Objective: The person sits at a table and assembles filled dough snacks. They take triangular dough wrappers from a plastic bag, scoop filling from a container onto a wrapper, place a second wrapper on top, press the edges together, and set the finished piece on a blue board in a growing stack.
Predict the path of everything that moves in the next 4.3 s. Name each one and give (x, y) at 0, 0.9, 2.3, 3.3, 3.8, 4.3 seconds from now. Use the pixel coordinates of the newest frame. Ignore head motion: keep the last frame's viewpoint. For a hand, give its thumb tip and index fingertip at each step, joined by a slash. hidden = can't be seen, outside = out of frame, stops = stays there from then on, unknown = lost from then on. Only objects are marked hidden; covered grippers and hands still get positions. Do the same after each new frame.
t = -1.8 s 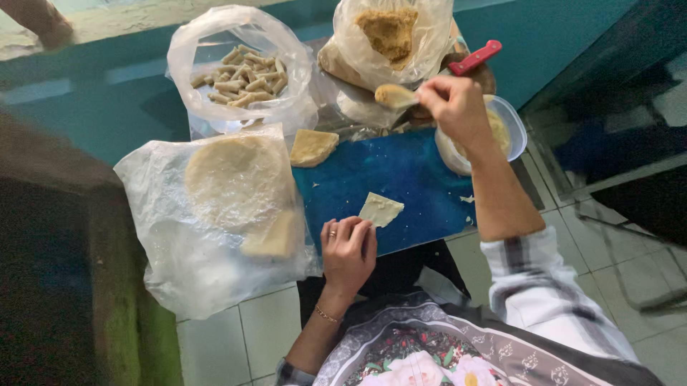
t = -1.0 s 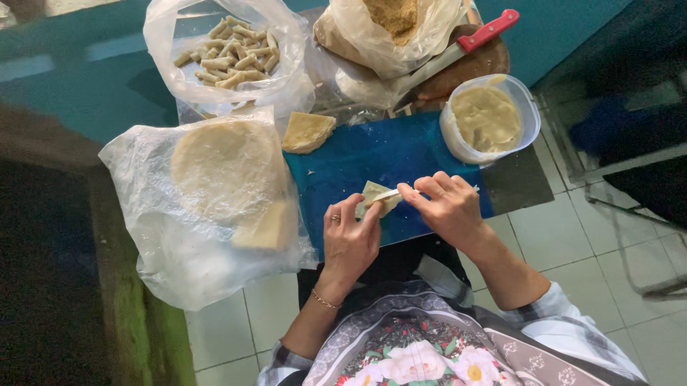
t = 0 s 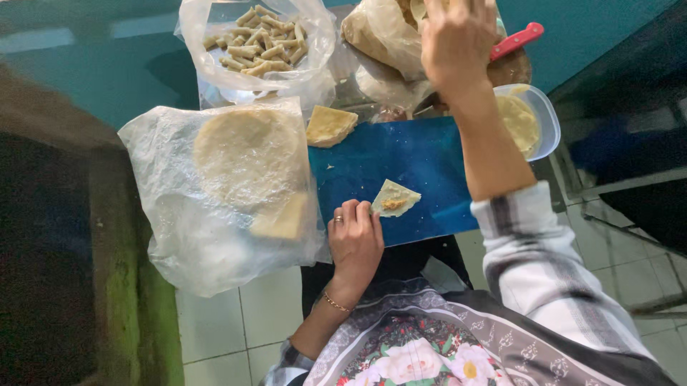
small white plastic spoon: (423, 105) (420, 18) stops
dough wrapper with filling: (394, 199) (387, 196) (385, 186) (382, 184) (382, 187) (382, 189)
left hand: (377, 214)/(369, 209) (383, 212)/(376, 191) (385, 205)/(390, 197) (378, 196)/(378, 193) (382, 202)/(380, 198) (377, 198)/(376, 197)

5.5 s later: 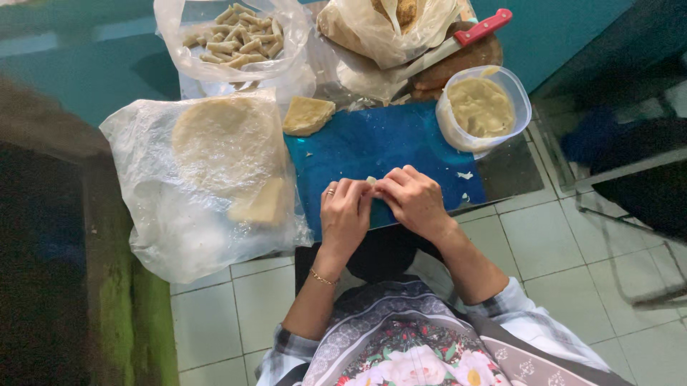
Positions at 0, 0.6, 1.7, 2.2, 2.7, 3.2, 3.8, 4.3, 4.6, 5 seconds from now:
small stack of dough wrappers: (307, 114) (307, 114) (308, 116) (309, 110) (340, 95) (343, 142) (346, 149) (348, 151) (339, 151) (334, 155)
thin dough wrapper: hidden hidden hidden hidden hidden hidden hidden (372, 125) (394, 110) (359, 123)
left hand: (371, 190)/(368, 189) (368, 193)/(365, 181) (375, 202)/(380, 190) (352, 159)/(342, 136) (341, 122)/(334, 108) (347, 147)/(340, 141) (353, 148)/(347, 147) (343, 150)/(337, 151) (328, 152)/(324, 151) (328, 153)/(322, 152)
right hand: (378, 194)/(380, 188) (386, 192)/(375, 181) (321, 132)/(318, 117) (314, 104)/(317, 100) (347, 90)/(347, 89) (358, 145)/(355, 141) (363, 145)/(361, 140) (387, 117)/(384, 117) (411, 98)/(409, 98) (359, 135)/(364, 131)

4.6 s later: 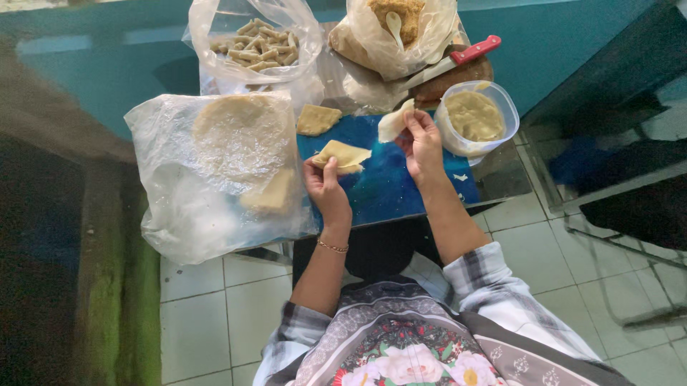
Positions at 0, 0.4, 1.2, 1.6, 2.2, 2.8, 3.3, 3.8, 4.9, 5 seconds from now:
small stack of dough wrappers: (341, 157) (337, 160) (338, 160) (344, 160) (345, 153) (356, 156) (359, 157) (339, 169) stops
thin dough wrapper: (394, 122) (361, 131) (365, 123) stops
thin dough wrapper: hidden hidden hidden hidden hidden hidden hidden (391, 152) (368, 140) (366, 140)
left hand: (331, 158)/(327, 158) (330, 159)/(326, 158) (335, 158)/(329, 160) (344, 156)/(338, 157) (347, 156)/(348, 155) (352, 163)/(354, 156) (359, 166)/(358, 158) (328, 168)/(332, 164) stops
right hand: (409, 114)/(408, 113) (361, 144)/(365, 141) (375, 129)/(373, 121) (374, 136)/(366, 129) (359, 164)/(357, 150) (367, 171)/(365, 154) (373, 168)/(371, 156) (407, 143)/(403, 142) (368, 158)/(369, 141) (375, 155)/(375, 137)

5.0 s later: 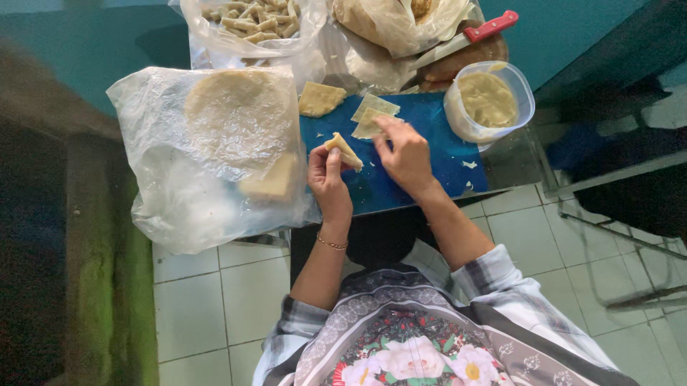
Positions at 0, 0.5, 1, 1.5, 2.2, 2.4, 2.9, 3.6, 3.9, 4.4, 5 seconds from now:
small stack of dough wrappers: (342, 150) (343, 150) (354, 146) (361, 147) (364, 151) (363, 152) (360, 169) (353, 163) (343, 165) (341, 170) (354, 171)
thin dough wrapper: hidden hidden hidden hidden hidden hidden hidden (381, 154) (406, 148) (378, 135) (378, 138)
left hand: (333, 149)/(337, 145) (333, 149)/(337, 147) (350, 148)/(350, 146) (356, 153)/(353, 149) (357, 157)/(353, 152) (366, 161)/(357, 152) (360, 175)/(354, 168) (346, 161)/(343, 162) (328, 162)/(325, 163) (331, 163)/(328, 162) (349, 165)/(345, 166)
right hand: (378, 138)/(378, 118) (396, 121)/(402, 122) (366, 156)/(366, 146) (374, 151)/(371, 145) (387, 146)/(383, 141) (379, 156)/(372, 151) (379, 171)/(375, 167) (393, 155)/(391, 151) (425, 138)/(421, 138) (373, 150)/(378, 146) (379, 151)/(382, 148)

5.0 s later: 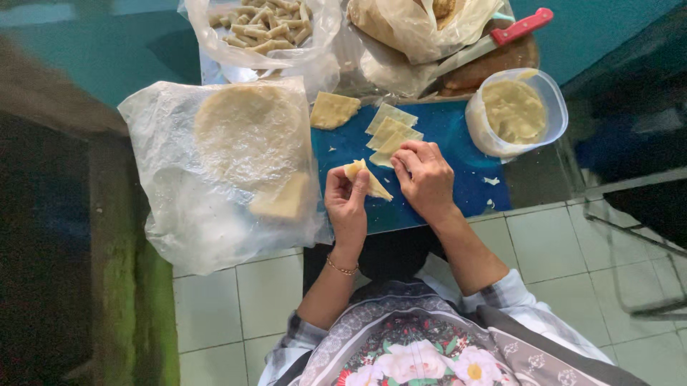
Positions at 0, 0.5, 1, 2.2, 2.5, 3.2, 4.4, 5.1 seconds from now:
small stack of dough wrappers: (367, 179) (380, 176) (357, 189) (359, 186) (359, 185) (362, 186) (380, 185) (364, 190)
thin dough wrapper: hidden hidden (431, 155) (402, 166) (402, 166) (397, 155) (394, 162) (394, 162)
left hand: (363, 174)/(358, 174) (371, 180)/(376, 176) (335, 186)/(338, 186) (344, 183)/(346, 183) (346, 183)/(347, 185) (349, 182)/(350, 186) (374, 187)/(376, 185) (357, 187)/(354, 188)
right hand: (394, 160)/(397, 156) (392, 178)/(385, 170) (455, 148)/(439, 147) (420, 173)/(426, 171) (418, 173)/(425, 169) (384, 171)/(388, 168) (394, 198)/(391, 183) (423, 177)/(416, 174)

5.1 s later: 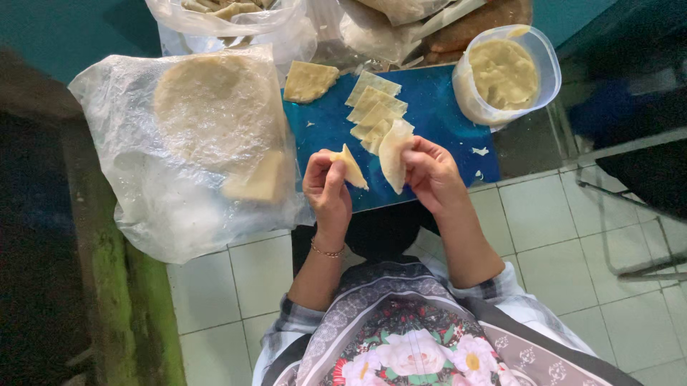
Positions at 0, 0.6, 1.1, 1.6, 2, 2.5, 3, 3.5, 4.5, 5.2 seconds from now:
small stack of dough wrappers: (349, 166) (349, 163) (349, 162) (352, 162) (350, 162) (350, 161) (354, 163) (353, 161) (369, 156) (342, 158)
thin dough wrapper: (395, 154) (383, 145) (380, 149) (390, 141) (382, 156) (388, 153) stops
thin dough wrapper: hidden hidden hidden hidden hidden hidden hidden hidden (382, 150) (434, 137)
left hand: (342, 163)/(339, 164) (339, 158)/(335, 160) (341, 158)/(340, 160) (342, 157)/(339, 160) (341, 158)/(339, 161) (342, 157)/(339, 160) (345, 158)/(343, 160) (345, 157)/(343, 159) (358, 159)/(359, 153) (331, 157)/(331, 156)
right hand: (411, 150)/(403, 147) (399, 166)/(388, 149) (395, 167)/(384, 152) (408, 140)/(403, 128) (390, 176)/(391, 158) (401, 146)/(408, 142) (409, 141)/(411, 134) (383, 121)/(385, 118) (394, 148)/(393, 142) (450, 135)/(452, 131)

